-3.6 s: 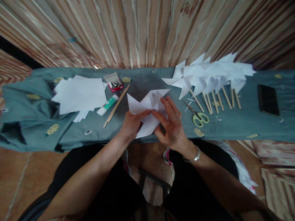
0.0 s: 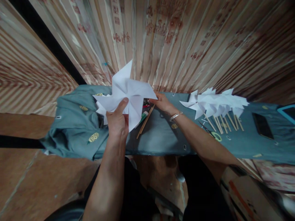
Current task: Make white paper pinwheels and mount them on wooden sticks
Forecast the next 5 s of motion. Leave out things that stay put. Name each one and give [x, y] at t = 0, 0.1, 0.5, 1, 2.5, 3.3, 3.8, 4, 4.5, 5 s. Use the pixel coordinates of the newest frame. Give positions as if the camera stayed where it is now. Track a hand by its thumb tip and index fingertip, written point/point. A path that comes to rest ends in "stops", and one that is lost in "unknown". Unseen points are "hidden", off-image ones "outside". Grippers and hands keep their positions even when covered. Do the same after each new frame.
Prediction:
white paper pinwheel: [127, 96] [131, 96] [136, 99] [142, 100] [181, 108] [185, 114] [193, 121] stops
small metal thumbtack: hidden hidden hidden hidden hidden [204, 125] [195, 124] stops
left hand: [129, 98]/[120, 92] [133, 98]/[125, 93] [140, 101]/[131, 94] [146, 101]/[137, 95] [184, 107]/[174, 101] [187, 114]/[180, 114] [197, 123]/[190, 119] stops

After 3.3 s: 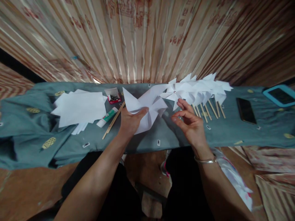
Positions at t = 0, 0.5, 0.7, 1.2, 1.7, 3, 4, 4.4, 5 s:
white paper pinwheel: [148, 108] [156, 116] [155, 116] [155, 116] [156, 116] [155, 117] [149, 128] stops
small metal thumbtack: [172, 118] [158, 118] [158, 118] [159, 117] [159, 118] [159, 119] hidden hidden hidden
left hand: [150, 108]/[143, 108] [160, 117]/[154, 114] [159, 117]/[154, 114] [159, 117]/[154, 115] [160, 118]/[154, 115] [161, 119]/[155, 117] [154, 130]/[147, 123] [152, 130]/[146, 125] [153, 132]/[147, 126]
right hand: [170, 118]/[170, 119] [162, 119]/[159, 120] [162, 119]/[159, 119] [162, 119]/[160, 121] [162, 119]/[160, 121] [161, 119]/[160, 121] [152, 129]/[166, 106] [151, 129]/[167, 107] [151, 132]/[153, 130]

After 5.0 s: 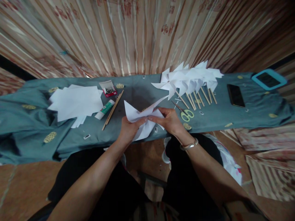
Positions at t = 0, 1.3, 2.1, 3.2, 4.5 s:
left hand: [149, 118]/[143, 114] [146, 118]/[141, 115] [146, 118]/[141, 116] [145, 117]/[140, 114] [144, 117]/[140, 116]

